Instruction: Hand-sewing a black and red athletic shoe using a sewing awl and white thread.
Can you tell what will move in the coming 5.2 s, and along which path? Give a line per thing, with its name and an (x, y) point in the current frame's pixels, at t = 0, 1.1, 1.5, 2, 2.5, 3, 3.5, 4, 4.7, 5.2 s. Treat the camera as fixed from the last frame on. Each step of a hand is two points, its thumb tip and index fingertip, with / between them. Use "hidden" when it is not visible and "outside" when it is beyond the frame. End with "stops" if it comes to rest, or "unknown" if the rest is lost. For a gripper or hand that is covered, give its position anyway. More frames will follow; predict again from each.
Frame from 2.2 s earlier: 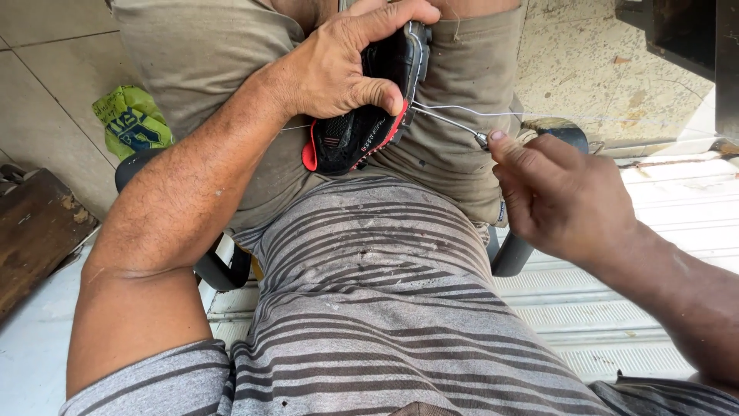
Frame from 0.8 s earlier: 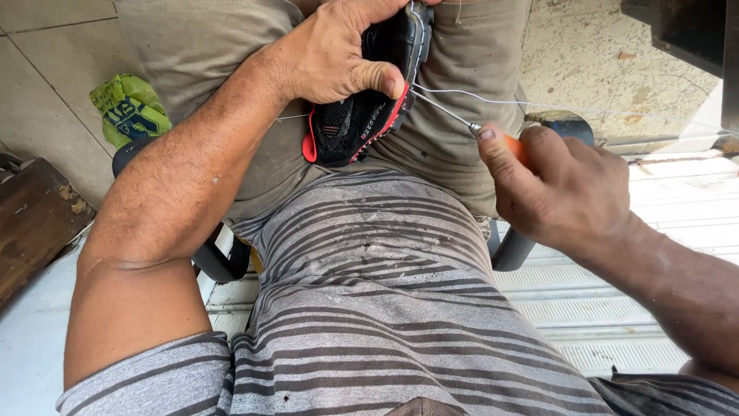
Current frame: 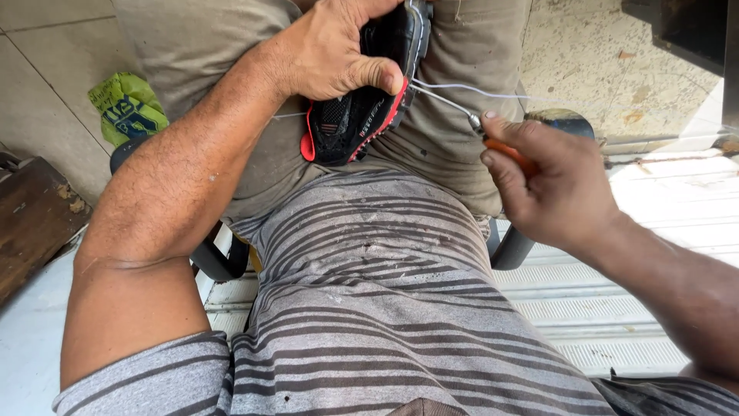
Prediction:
black and red athletic shoe: (373, 98) (379, 101) (372, 100) (369, 92) (370, 92) (371, 91) (383, 91) (393, 87) (398, 89) (405, 93)
orange-handled sewing awl: (483, 131) (497, 139) (489, 130) (481, 128) (480, 123) (481, 122) (506, 138) (509, 144) (511, 146) (516, 144)
left hand: (398, 81)/(421, 14) (417, 106)/(452, 6) (406, 102)/(443, 9) (401, 96)/(436, 4) unknown
right hand: (491, 153)/(484, 120) (509, 168)/(506, 133) (503, 150)/(492, 132) (497, 151)/(485, 124) (494, 139)/(483, 122) (492, 144)/(483, 117) (515, 167)/(513, 128) (515, 166)/(519, 131) (515, 168)/(519, 135) (525, 171)/(526, 134)

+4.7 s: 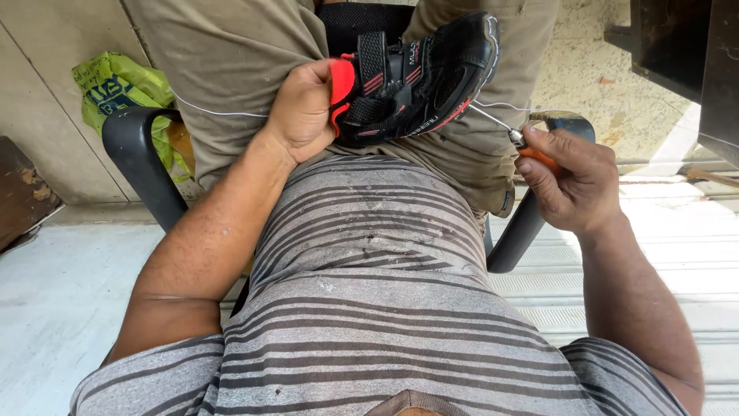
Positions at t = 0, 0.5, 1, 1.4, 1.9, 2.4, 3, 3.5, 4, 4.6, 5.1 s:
black and red athletic shoe: (413, 81) (423, 82) (431, 73) (425, 66) (422, 63) (425, 90) (422, 83) (407, 83) (424, 84) (411, 49) (417, 43)
orange-handled sewing awl: (520, 141) (525, 139) (524, 145) (519, 134) (512, 124) (527, 143) (529, 141) (515, 122) (513, 117) (518, 54) hidden
white thread: (502, 105) (502, 105) (502, 105) (502, 105) (502, 105) (502, 105) (502, 105) (502, 105) (502, 105) (238, 132) (258, 141)
left hand: (359, 91)/(338, 95) (382, 66)/(419, 68) (452, 94)/(456, 98) (447, 87)/(451, 87) (440, 81)/(440, 90) (355, 58)/(405, 69) (379, 34)/(407, 55) (368, 24)/(391, 47) (371, 39)/(379, 66) outside (218, 103)/(216, 107)
right hand: (523, 162)/(528, 130) (533, 165)/(535, 129) (534, 169)/(532, 131) (527, 165)/(523, 127) (525, 151)/(516, 117) (532, 164)/(533, 130) (540, 164)/(525, 123) (532, 135)/(511, 115) (478, 112)/(499, 111) (466, 51)/(489, 47) (484, 44)/(506, 40)

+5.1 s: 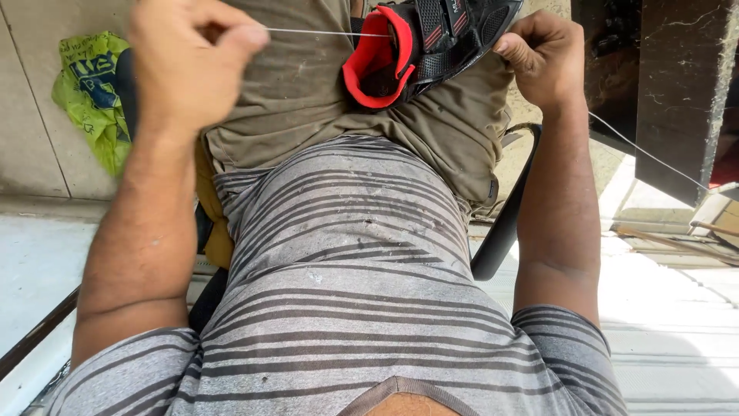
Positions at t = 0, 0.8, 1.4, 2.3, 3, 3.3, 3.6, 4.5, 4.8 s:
black and red athletic shoe: (433, 44) (442, 32) (456, 29) (429, 46) (430, 44) (427, 40) (421, 31) (452, 54) (467, 48)
orange-handled sewing awl: hidden hidden hidden (518, 59) (534, 62) (535, 58) (508, 83) (432, 152) (432, 152)
white thread: (323, 32) (256, 52) (278, 56) (271, 45) (275, 44) (271, 43) (507, 16) (499, 61) (498, 60)
left hand: (264, 27)/(263, 29) outside outside (392, 29)/(412, 40) (413, 33)/(428, 35) (411, 32)/(426, 31) (403, 35)/(418, 39) (430, 58)/(422, 26) (450, 80)/(453, 23)
right hand: (495, 42)/(508, 49) (499, 37)/(503, 48) (508, 30)/(512, 51) (472, 61)/(496, 52) (471, 53)/(521, 61) (470, 51)/(525, 57) (529, 79)/(579, 83) (546, 39)/(551, 38) (550, 39)/(560, 45)

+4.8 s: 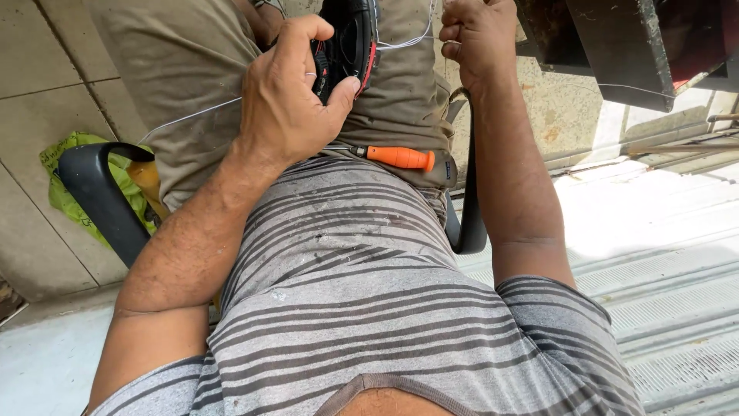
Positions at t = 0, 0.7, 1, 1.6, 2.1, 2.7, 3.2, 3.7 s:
black and red athletic shoe: (344, 55) (333, 52) (317, 52) (311, 52) (327, 56) (307, 81) stops
white thread: (408, 44) (401, 50) (394, 70) (383, 11) (440, 28) (404, 34) (452, 27) (440, 26)
left hand: (348, 87)/(323, 37) (366, 68)/(323, 13) (353, 60)/(308, 31) (349, 63)/outside (359, 68)/outside (252, 81)/(218, 26) unknown
right hand: (446, 7)/(457, 9) (512, 107)/(529, 66) (465, 155)/(488, 139) outside (559, 53)/(541, 45) (456, 31)/(453, 50) outside/(670, 38) (578, 45)/outside

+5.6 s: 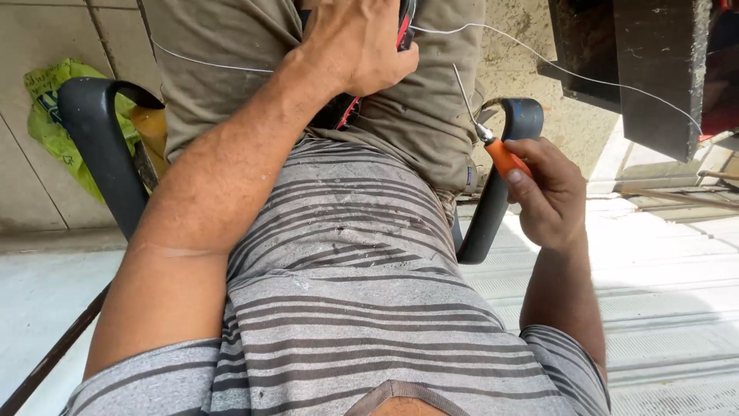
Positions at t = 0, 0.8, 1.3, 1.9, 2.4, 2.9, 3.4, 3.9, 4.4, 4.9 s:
black and red athletic shoe: hidden (365, 61) (366, 60) (362, 66) (363, 53) (367, 45) (368, 47) (366, 46) (364, 43) (373, 50)
orange-handled sewing awl: (491, 142) (460, 112) (481, 94) (481, 80) (473, 73) (463, 76) (463, 69) (461, 81) (460, 76) (469, 81)
right hand: (505, 173)/(505, 145) (466, 140)/(476, 112) (492, 113)/(487, 86) (495, 103)/(486, 72) (495, 99)/(481, 64) (484, 102)/(466, 63) (483, 94)/(468, 57) (477, 101)/(464, 69) (472, 95)/(461, 62) (485, 102)/(470, 65)

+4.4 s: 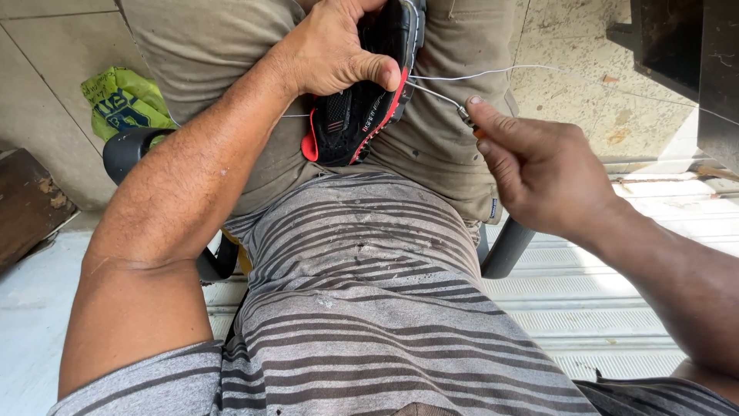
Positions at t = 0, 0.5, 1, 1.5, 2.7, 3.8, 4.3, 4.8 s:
black and red athletic shoe: (367, 94) (375, 106) (393, 91) (392, 101) (386, 88) (391, 100) (381, 92) (389, 88)
orange-handled sewing awl: (473, 124) (483, 131) (508, 141) (514, 144) (497, 136) hidden hidden hidden
white thread: (473, 76) (473, 76) (473, 76) (473, 76) (473, 76) (229, 155) (223, 146) (212, 142)
left hand: (398, 79)/(391, 40) (411, 106)/(383, 46) (304, 86)/(314, 69) (332, 127)/(337, 128) (349, 28)/(366, 61) (324, 44)/(344, 19) (317, 43)/outside (351, 178)/(329, 137)
right hand: (485, 147)/(475, 108) (500, 154)/(484, 115) (522, 162)/(515, 129) (526, 165)/(520, 132) (514, 159)/(505, 124) (440, 106)/(470, 105) (441, 69)/(460, 78) (446, 72)/(465, 73)

